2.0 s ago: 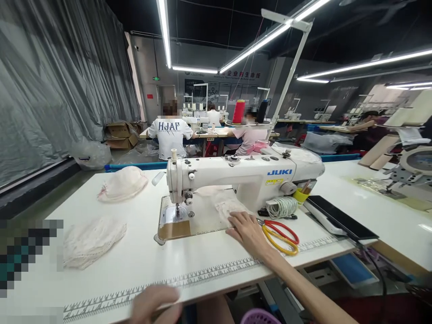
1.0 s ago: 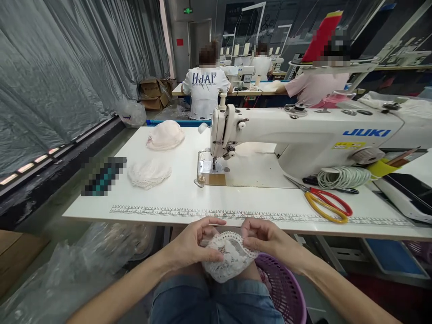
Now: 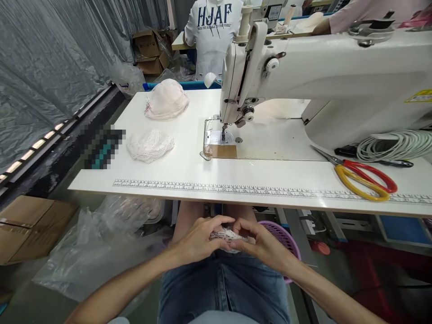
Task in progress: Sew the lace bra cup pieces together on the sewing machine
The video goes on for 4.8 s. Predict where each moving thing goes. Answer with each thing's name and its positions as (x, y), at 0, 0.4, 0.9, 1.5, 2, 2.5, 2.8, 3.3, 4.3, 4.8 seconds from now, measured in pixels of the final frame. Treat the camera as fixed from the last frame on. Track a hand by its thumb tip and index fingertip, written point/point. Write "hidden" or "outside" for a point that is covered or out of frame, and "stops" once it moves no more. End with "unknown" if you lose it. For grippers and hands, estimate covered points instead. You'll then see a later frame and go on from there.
white lace bra cup piece: (228, 238) (228, 236) (228, 238) (227, 238) (227, 239) (225, 233) (225, 235) (220, 227) (215, 231) (216, 232)
left hand: (230, 243)/(235, 220) (220, 238)/(233, 216) (228, 245)/(233, 216) (231, 239)/(229, 233) (231, 238)/(230, 235) (225, 227)/(224, 230) (224, 228)/(223, 230) (222, 219)/(222, 223) (206, 211)/(202, 214) (205, 219)/(198, 223)
right hand: (230, 240)/(238, 241) (226, 244)/(233, 244) (228, 233)/(238, 239) (230, 231)/(239, 238) (230, 230)/(240, 233) (229, 234)/(234, 237) (229, 239)/(233, 236) (226, 225)/(233, 229) (243, 248)/(239, 247) (240, 243)/(234, 244)

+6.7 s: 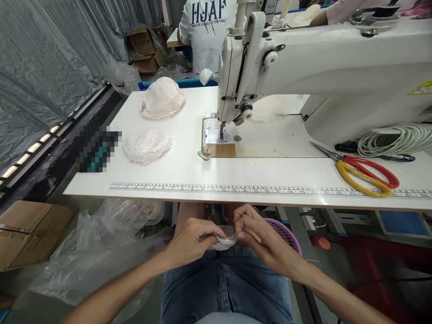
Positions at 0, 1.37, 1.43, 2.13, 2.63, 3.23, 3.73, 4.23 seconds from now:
white lace bra cup piece: (223, 238) (239, 235) (238, 234) (239, 234) (241, 235) (223, 251) (235, 231) (249, 146)
scissors with red and yellow handles: (358, 171) hidden hidden (289, 256) (287, 256) (334, 189) (340, 172) (340, 172)
left hand: (217, 235)/(229, 239) (243, 221)/(244, 221) (244, 220)/(243, 220) (243, 222)/(245, 223) (243, 223)/(247, 224) (237, 247)/(248, 228) (250, 240)/(255, 214) (233, 154)/(238, 153)

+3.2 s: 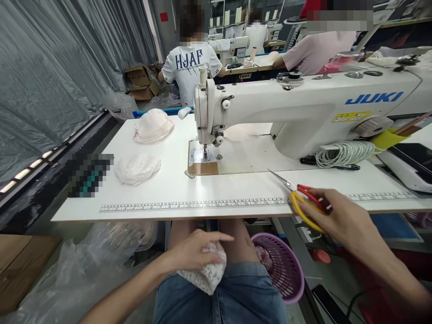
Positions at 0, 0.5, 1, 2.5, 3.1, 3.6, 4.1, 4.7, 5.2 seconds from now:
white lace bra cup piece: (208, 268) (214, 244) (221, 166) (220, 180) (220, 180) (213, 175) (214, 162) (218, 155) (217, 156)
scissors with red and yellow handles: (304, 199) (306, 182) stops
left hand: (221, 262)/(231, 242) (224, 250)/(232, 226) (210, 174)/(214, 172) (197, 173)/(201, 178) (195, 175)/(204, 177) (196, 172)/(206, 173) (196, 158)/(208, 156) (202, 160)/(206, 163) (201, 161)/(205, 165)
right hand: (300, 202)/(306, 196) (229, 275)/(220, 236) (237, 170)/(241, 177) (210, 161)/(210, 167) (209, 161)/(210, 165) (214, 168)/(212, 167) (215, 154)/(212, 154) (211, 169)/(207, 171) (210, 173)/(205, 172)

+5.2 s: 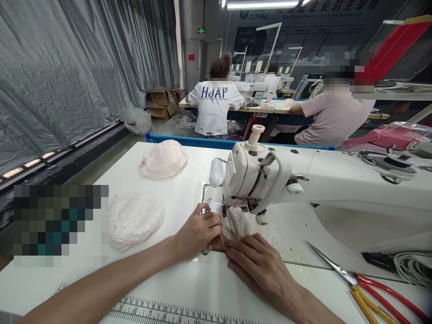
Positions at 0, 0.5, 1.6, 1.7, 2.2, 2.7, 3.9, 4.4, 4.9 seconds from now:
white lace bra cup piece: (243, 227) (241, 227) (241, 229) (242, 227) (242, 226) (242, 225) (242, 217) (243, 225) (244, 225)
left hand: (219, 226)/(222, 233) (215, 229)/(229, 229) (221, 232)/(229, 232) (222, 233)/(229, 232) (218, 229)/(225, 232) (217, 229)/(223, 234) (212, 221)/(229, 220) (218, 224)/(228, 224) (217, 224)/(227, 225)
right hand: (232, 257)/(224, 251) (240, 257)/(234, 239) (242, 286)/(239, 261) (240, 287)/(236, 257) (236, 294)/(230, 251) (236, 294)/(231, 256) (234, 257)/(230, 227) (239, 281)/(235, 249) (238, 286)/(234, 251)

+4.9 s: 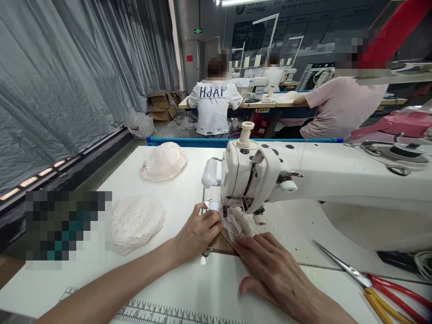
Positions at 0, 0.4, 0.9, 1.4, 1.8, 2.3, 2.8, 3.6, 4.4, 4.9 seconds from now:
white lace bra cup piece: (243, 225) (242, 223) (241, 218) (239, 236) outside outside outside outside outside outside
left hand: (216, 224)/(226, 225) (214, 223)/(225, 225) (206, 221)/(222, 212) (219, 264)/(230, 230) outside outside outside outside outside outside
right hand: (236, 289)/(233, 252) (235, 281)/(232, 251) (237, 254)/(237, 234) (247, 259)/(247, 267) outside outside outside outside outside outside

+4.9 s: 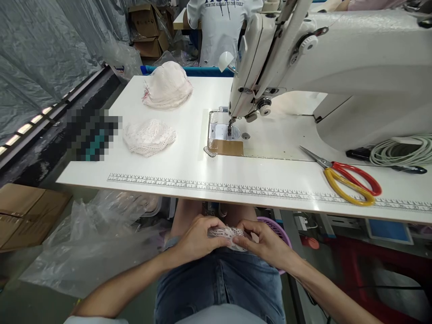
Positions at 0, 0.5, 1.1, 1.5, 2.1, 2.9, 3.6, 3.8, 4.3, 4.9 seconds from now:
white lace bra cup piece: (229, 238) (232, 237) (219, 223) (206, 160) (209, 151) (218, 151) (218, 140) (222, 136) (224, 127) (223, 123)
left hand: (232, 241)/(228, 235) (233, 234)/(232, 234) (220, 205)/(217, 211) (227, 138)/(224, 142) (232, 134)/(228, 137) (228, 136)/(225, 138) (226, 130)/(225, 134) (226, 133)/(232, 133) (231, 139)/(232, 139) (231, 137)/(234, 135)
right hand: (233, 236)/(240, 244) (232, 234)/(242, 243) (224, 219)/(244, 230) (241, 152)/(246, 165) (239, 151)/(229, 146) (234, 157)/(229, 148) (231, 161)/(227, 143) (233, 156)/(229, 144) stops

